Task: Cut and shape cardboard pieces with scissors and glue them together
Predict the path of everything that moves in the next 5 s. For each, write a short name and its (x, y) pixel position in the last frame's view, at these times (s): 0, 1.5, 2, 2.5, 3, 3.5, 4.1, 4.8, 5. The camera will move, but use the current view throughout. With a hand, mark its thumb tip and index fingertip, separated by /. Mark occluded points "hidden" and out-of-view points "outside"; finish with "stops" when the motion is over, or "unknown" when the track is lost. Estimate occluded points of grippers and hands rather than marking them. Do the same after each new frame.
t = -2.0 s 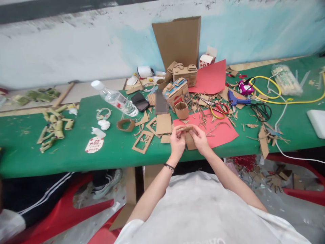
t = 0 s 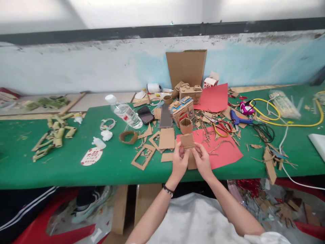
corrugated cardboard strip: (189, 148) (190, 150) (190, 149) (191, 147) (192, 146) (189, 147) (189, 147) (194, 144) (195, 145)
smartphone: (166, 116) (166, 116) (166, 116) (166, 116) (166, 116) (164, 114) (152, 106) (171, 115) (172, 118)
left hand: (189, 149)/(186, 142) (188, 147)/(188, 148) (187, 146)/(187, 148) (187, 146)/(187, 148) (167, 118)/(165, 112) (169, 114)/(162, 105) (146, 97)/(152, 99) (174, 119)/(170, 107) (172, 118)/(171, 111)
right hand: (192, 149)/(192, 145) (192, 150)/(189, 147) (193, 149)/(189, 147) (192, 149)/(189, 146) (195, 147)/(191, 147) (193, 149)/(189, 148) (193, 148)/(188, 147) (196, 145)/(193, 147) (198, 145)/(194, 146)

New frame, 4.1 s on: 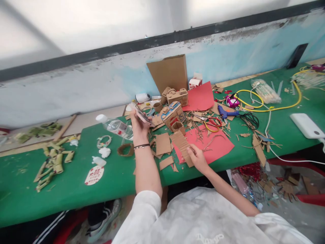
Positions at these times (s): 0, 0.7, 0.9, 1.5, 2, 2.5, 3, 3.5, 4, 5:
corrugated cardboard strip: (183, 148) (188, 145) stops
smartphone: (143, 116) (159, 123) (160, 125) (156, 123) (160, 123) (159, 124) (158, 131) (156, 127) (158, 126) (160, 126)
left hand: (135, 109)/(141, 110) (163, 126)/(158, 115) (160, 125)/(160, 118) (164, 131)/(152, 117) (166, 133)/(155, 117) (165, 129)/(158, 119) (162, 126)/(159, 123) (155, 129)/(154, 121) (167, 136)/(156, 120) (167, 133)/(155, 121)
right hand: (187, 148)/(183, 148) (189, 145)/(188, 147) stops

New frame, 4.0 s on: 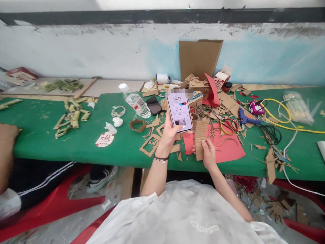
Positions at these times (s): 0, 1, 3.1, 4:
smartphone: (180, 112) (180, 113) (170, 107) (170, 108)
left hand: (185, 125)/(176, 105) (185, 121)/(174, 105) (166, 96)/(170, 100) (193, 132)/(192, 130)

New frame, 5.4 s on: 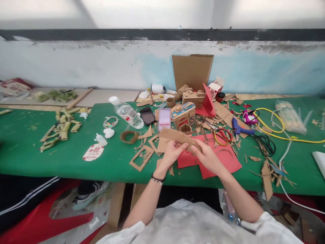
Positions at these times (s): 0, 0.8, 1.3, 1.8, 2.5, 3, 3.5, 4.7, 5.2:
corrugated cardboard strip: (179, 138) (189, 113) (192, 98) (186, 100) (188, 103) (189, 103) (193, 103) (200, 107) (201, 115)
left hand: (189, 144)/(188, 137) (199, 120)/(197, 119) (191, 108)/(193, 104) (190, 104)/(190, 102) (189, 105)/(191, 105) (189, 104)/(192, 102) (192, 104)/(195, 104) (198, 105)/(203, 108) (200, 108)/(202, 110)
right hand: (191, 147)/(187, 142) (199, 122)/(197, 122) (193, 110)/(190, 104) (192, 107)/(187, 102) (190, 106)/(191, 105) (190, 106)/(189, 106) (193, 106)/(193, 109) (199, 107)/(195, 105) (199, 113)/(196, 112)

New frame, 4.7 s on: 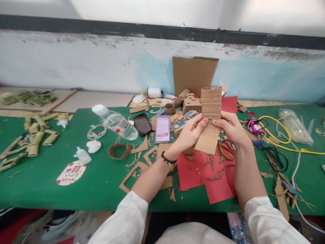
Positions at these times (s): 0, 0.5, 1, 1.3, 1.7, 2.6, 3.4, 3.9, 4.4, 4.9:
corrugated cardboard strip: (210, 120) (212, 130) (211, 126) (210, 127) (205, 129) (201, 135) (198, 141) (199, 146) (193, 144) (188, 148)
left hand: (210, 119)/(213, 121) (214, 123)/(212, 123) (210, 120)/(216, 121) (208, 120)/(212, 122) (206, 118)/(209, 117) (205, 118)/(200, 123) (203, 115)/(201, 120) (204, 115)/(200, 119) (202, 113)/(200, 116) (204, 117)/(202, 119)
right hand: (210, 121)/(204, 117) (211, 128)/(205, 125) (208, 124)/(204, 124) (209, 122)/(201, 116) (206, 120)/(198, 118) (205, 121)/(196, 115) (204, 121)/(196, 115) (204, 120)/(200, 121) (202, 119)/(211, 127) (202, 120)/(212, 129)

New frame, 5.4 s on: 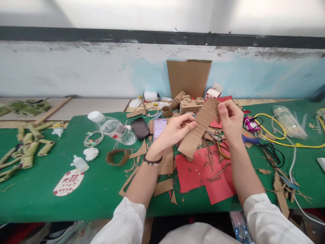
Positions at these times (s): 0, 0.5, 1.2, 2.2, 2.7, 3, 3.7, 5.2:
corrugated cardboard strip: (199, 127) (200, 110) (202, 117) (202, 108) (205, 121) (204, 111) (204, 100) (201, 86)
left hand: (199, 121)/(195, 123) (196, 114)/(191, 119) (198, 116)/(193, 120) (195, 115)/(192, 117) (195, 116)/(192, 116) (197, 115)/(193, 118) (197, 114)/(194, 117) (195, 113)/(191, 117)
right hand: (216, 105)/(216, 114) (196, 118)/(192, 117) (196, 121)/(199, 128) (195, 120)/(194, 125) (195, 120)/(193, 119) (194, 120)/(195, 124) (196, 118)/(196, 124) (192, 120)/(189, 121)

